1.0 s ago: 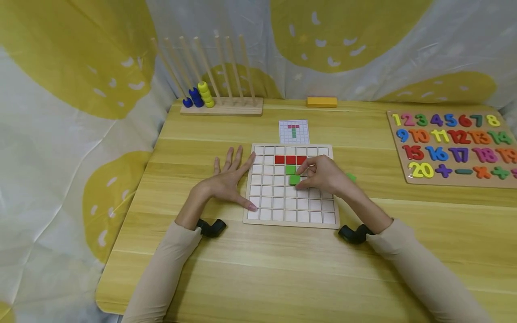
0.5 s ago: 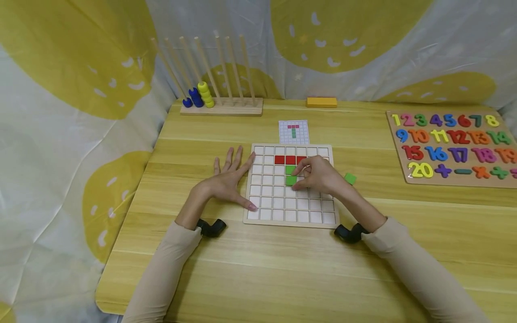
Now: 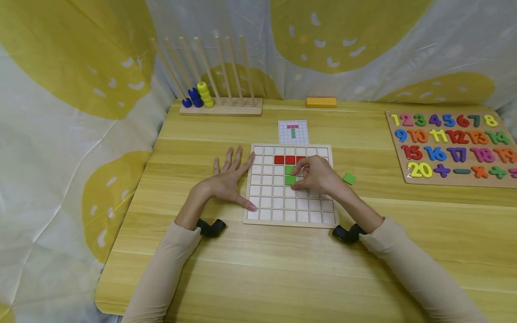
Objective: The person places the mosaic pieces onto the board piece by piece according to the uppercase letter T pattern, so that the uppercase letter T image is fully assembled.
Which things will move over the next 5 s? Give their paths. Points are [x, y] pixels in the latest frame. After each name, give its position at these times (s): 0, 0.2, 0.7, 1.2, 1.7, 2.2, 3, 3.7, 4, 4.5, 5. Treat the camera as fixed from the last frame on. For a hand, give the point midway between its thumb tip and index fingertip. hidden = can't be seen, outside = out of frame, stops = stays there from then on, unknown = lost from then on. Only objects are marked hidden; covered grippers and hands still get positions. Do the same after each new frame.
green square mosaic tile: [349, 179] [349, 179] [349, 179] [349, 179] [349, 179] [349, 179] [349, 179] [348, 179] [344, 173] [308, 187] [292, 191]
right hand: [287, 184] [287, 183] [286, 183] [286, 182] [307, 175] [341, 174] [346, 180] [347, 180] [342, 175] [306, 188] [291, 194]

